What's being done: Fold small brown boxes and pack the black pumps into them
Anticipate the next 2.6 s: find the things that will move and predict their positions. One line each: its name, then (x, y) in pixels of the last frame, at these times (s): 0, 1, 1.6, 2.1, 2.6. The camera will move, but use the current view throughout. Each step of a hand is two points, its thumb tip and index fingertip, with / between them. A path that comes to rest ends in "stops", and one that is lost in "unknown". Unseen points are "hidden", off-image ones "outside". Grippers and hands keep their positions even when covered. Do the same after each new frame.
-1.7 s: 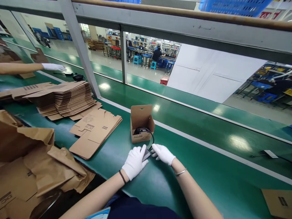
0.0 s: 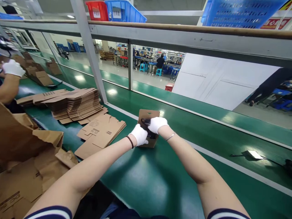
small brown cardboard box: (149, 130) (148, 128) (147, 129) (148, 128) (164, 110)
black pump with cable: (146, 127) (143, 132) (141, 132) (146, 131) hidden
left hand: (147, 141)/(144, 135) (138, 141)/(137, 139) (134, 138)/(136, 133) (101, 153)/(88, 138) (104, 149)/(93, 136)
right hand: (149, 126)/(151, 125) (148, 133)/(143, 133) (149, 134)/(147, 133) (155, 138)/(153, 136) (157, 122)/(160, 115)

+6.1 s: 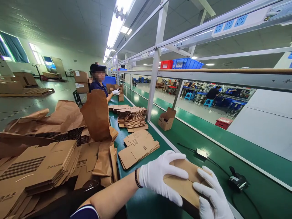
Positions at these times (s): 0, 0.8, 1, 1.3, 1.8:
small brown cardboard box: (187, 181) (169, 156) (169, 155) (172, 160) (175, 166)
left hand: (186, 212)/(188, 181) (146, 139)/(148, 136) (155, 146)/(148, 132) (161, 150)/(165, 146) (159, 149)/(163, 145)
right hand: (198, 192)/(192, 189) (193, 171)/(193, 167) (195, 174)/(192, 170) (196, 178)/(196, 185) (195, 180)/(187, 172)

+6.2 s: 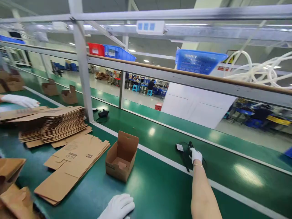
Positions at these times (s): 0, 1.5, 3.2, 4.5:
small brown cardboard box: (122, 157) (122, 157) (135, 163) (135, 162)
black pump with cable: (190, 150) outside (131, 161) (132, 173)
left hand: (125, 213)/(134, 206) outside (132, 186)/(126, 150) (128, 180)/(125, 151)
right hand: (187, 145)/(192, 147) (123, 205)/(132, 188) (133, 164)/(131, 153) (142, 159)/(144, 162)

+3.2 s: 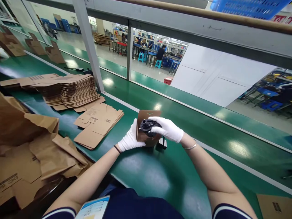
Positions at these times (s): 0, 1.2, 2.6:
black pump with cable: (148, 126) (147, 135) (152, 140)
right hand: (150, 128)/(147, 120) (156, 126)/(157, 129) (150, 142)/(145, 136)

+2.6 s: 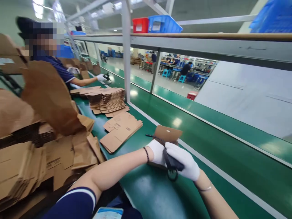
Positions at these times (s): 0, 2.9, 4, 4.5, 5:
small brown cardboard box: hidden (177, 145) (189, 111) stops
black pump with cable: (171, 161) (167, 147) hidden hidden hidden
small brown cardboard box: (121, 130) (121, 130) (143, 129) (154, 149) (176, 161)
right hand: (169, 162)/(164, 154) (168, 137)/(168, 137) (166, 126)/(168, 122) (169, 136)/(168, 129) (194, 145)/(184, 141)

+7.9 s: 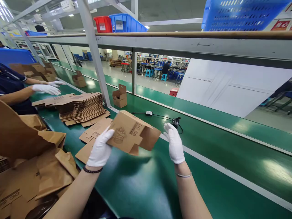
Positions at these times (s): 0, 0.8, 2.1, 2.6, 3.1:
small brown cardboard box: hidden (130, 133) (127, 133) (141, 156) (137, 148)
right hand: (169, 130)/(165, 124) (155, 138)/(153, 132) (172, 131)/(170, 131) (149, 139)/(148, 138) (152, 137)/(153, 127)

